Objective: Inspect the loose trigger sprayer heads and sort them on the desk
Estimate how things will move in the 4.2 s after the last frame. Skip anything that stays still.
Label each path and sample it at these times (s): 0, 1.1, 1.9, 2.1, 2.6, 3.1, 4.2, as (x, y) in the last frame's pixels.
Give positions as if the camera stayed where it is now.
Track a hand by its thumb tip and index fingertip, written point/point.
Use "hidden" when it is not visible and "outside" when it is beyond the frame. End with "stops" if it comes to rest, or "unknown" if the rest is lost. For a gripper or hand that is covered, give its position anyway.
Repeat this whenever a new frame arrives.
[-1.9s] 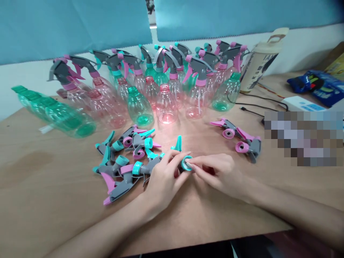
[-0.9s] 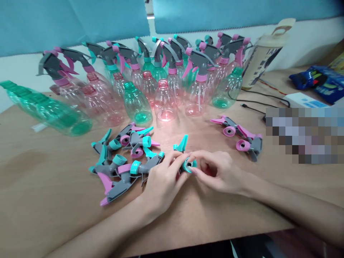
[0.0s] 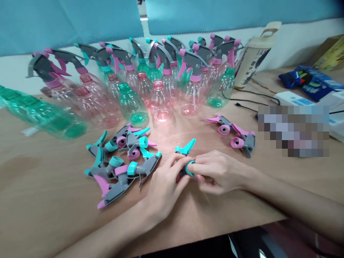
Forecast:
teal and gray trigger sprayer head: (185, 164) (179, 159) (189, 166) stops
white ring gasket: hidden (196, 159) (194, 172) stops
left hand: (185, 173)/(195, 161) (184, 168)/(187, 157) (192, 178)/(197, 171) (194, 178)/(198, 165) stops
right hand: (201, 177)/(202, 184) (193, 161)/(196, 159) (193, 165)/(187, 170) (199, 160)/(192, 159) (204, 169)/(192, 155) (204, 175)/(189, 156) (203, 174)/(187, 155)

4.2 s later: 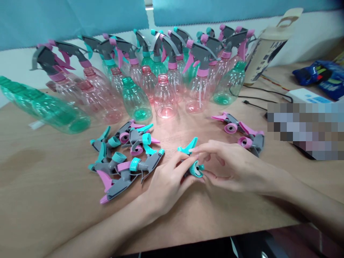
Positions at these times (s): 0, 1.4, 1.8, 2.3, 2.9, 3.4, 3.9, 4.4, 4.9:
teal and gray trigger sprayer head: (192, 166) (189, 163) (163, 147) (148, 137) (160, 133) stops
pink and gray trigger sprayer head: (231, 123) (231, 123) (231, 123) (231, 123) (231, 123) (231, 123) (235, 122) (208, 139) (191, 157)
white ring gasket: (197, 169) (194, 165) (165, 150) hidden hidden hidden hidden hidden hidden
white ring gasket: (231, 128) (231, 128) (231, 128) (231, 128) (231, 128) (231, 128) (233, 126) (208, 139) (192, 156)
left hand: (198, 177)/(201, 162) (191, 171)/(196, 153) (171, 156)/(173, 140) (158, 140)/(152, 132) (165, 146)/(154, 138) (206, 145)/(207, 138) (235, 131)/(228, 124) (206, 144)/(208, 136) (189, 157)/(194, 145)
right hand: (207, 173)/(191, 154) (199, 169)/(197, 169) (206, 155)/(205, 152) (208, 151)/(209, 148) (208, 153)/(217, 153) (239, 148)/(252, 149) (244, 153)/(241, 137) (234, 151)/(232, 141) (216, 150)/(211, 134)

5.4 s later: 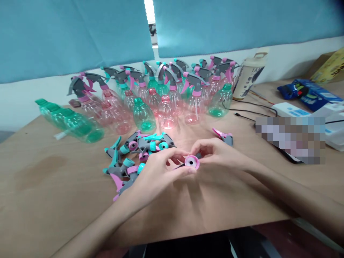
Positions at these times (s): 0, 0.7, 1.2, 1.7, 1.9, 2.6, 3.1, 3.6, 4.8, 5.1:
pink and gray trigger sprayer head: (189, 162) (178, 161) (176, 160) (176, 162) (179, 164) (181, 168) (182, 167) (181, 166) (184, 170) (183, 169)
white ring gasket: (191, 163) (180, 158) (179, 158) (178, 160) (181, 162) (186, 166) (190, 168) (189, 168) stops
left hand: (193, 166)/(193, 161) (183, 163)/(182, 156) (182, 162)/(180, 154) (181, 164)/(181, 156) (183, 166)/(184, 157) (186, 167)/(189, 160) (188, 168)/(190, 162) (188, 168)/(190, 157) (192, 173)/(193, 162) (190, 172)/(191, 161)
right hand: (194, 167)/(192, 161) (192, 154)/(192, 151) (183, 185)/(181, 159) (184, 175)/(179, 161) (187, 170)/(183, 161) (188, 175)/(185, 169) (187, 177)/(189, 174) (189, 170)/(193, 172) (193, 164)/(187, 163) (196, 160)/(193, 157)

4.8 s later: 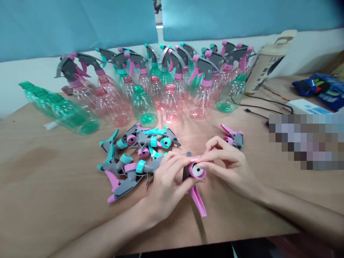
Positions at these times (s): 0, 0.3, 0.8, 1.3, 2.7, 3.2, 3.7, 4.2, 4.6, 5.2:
pink and gray trigger sprayer head: (192, 173) (191, 172) (189, 172) (190, 171) (189, 170) (187, 173) (189, 173) (190, 175) (184, 200) (131, 134)
left hand: (198, 175)/(200, 163) (197, 174)/(198, 161) (197, 173)/(198, 160) (195, 173)/(197, 161) (192, 171)/(197, 157) (192, 175)/(196, 163) (196, 176)/(199, 163) (199, 181)/(200, 166) (197, 207)/(194, 180) (119, 132)/(114, 131)
right hand: (200, 166)/(194, 163) (205, 161)/(201, 157) (206, 170)/(198, 166) (204, 171)/(197, 167) (199, 167)/(195, 163) (198, 171)/(193, 168) (199, 172)/(196, 172) (206, 177)/(200, 178) (196, 197)/(186, 196) (222, 185)/(214, 181)

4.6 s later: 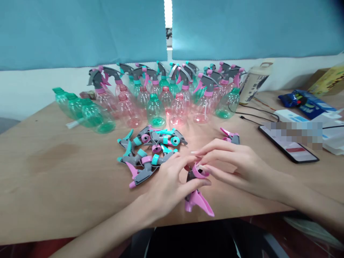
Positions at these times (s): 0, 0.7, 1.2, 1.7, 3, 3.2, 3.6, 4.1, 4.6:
pink and gray trigger sprayer head: (196, 178) (146, 133) (153, 147) (155, 145) (149, 141) stops
pink and gray trigger sprayer head: (232, 138) (232, 138) (232, 138) (228, 141) (201, 130) (201, 136) (199, 148) (190, 154) (189, 154)
white ring gasket: hidden (223, 144) hidden hidden hidden hidden (203, 147) (192, 155) (192, 153)
left hand: (206, 182)/(204, 163) (142, 128)/(137, 127) (159, 151)/(161, 141) (169, 155)/(170, 149) (199, 155)/(190, 142) (195, 150)/(192, 143) (198, 157)/(198, 142) (192, 158)/(196, 145) (194, 157)/(194, 148)
right hand: (208, 168)/(200, 168) (224, 167)/(218, 164) (215, 166)/(210, 158) (218, 154)/(222, 131) (205, 126)/(202, 131) (206, 128)/(202, 135) (204, 141)/(200, 149) (204, 145)/(198, 148) (203, 149)/(199, 150)

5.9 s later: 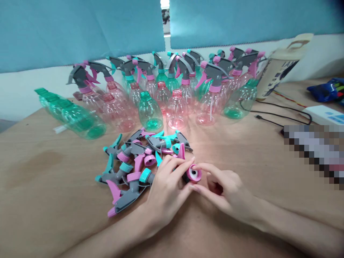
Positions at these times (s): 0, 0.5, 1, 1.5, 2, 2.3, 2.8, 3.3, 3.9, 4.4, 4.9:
pink and gray trigger sprayer head: (190, 173) (193, 175) (195, 176) (196, 174) (197, 175) (195, 175) (192, 170) (189, 167) (196, 175) stops
white ring gasket: (194, 173) (198, 176) (199, 176) (199, 175) (200, 177) (203, 179) (204, 174) (214, 154) (200, 175) stops
left hand: (195, 178)/(197, 162) (198, 182)/(199, 165) (197, 182)/(202, 168) (200, 182)/(202, 174) (202, 183)/(202, 178) (198, 181)/(203, 179) (197, 178)/(201, 165) (194, 172)/(195, 159) (199, 182)/(202, 168) (197, 181)/(197, 166) (198, 182)/(196, 166)
right hand: (196, 188)/(193, 170) (197, 189)/(196, 176) (198, 188)/(198, 178) (197, 186)/(201, 180) (197, 192)/(201, 183) (199, 190)/(204, 185) (204, 179)/(208, 180) (212, 155)/(207, 165) (201, 175)/(194, 172) (207, 171)/(195, 169) (208, 177)/(203, 178)

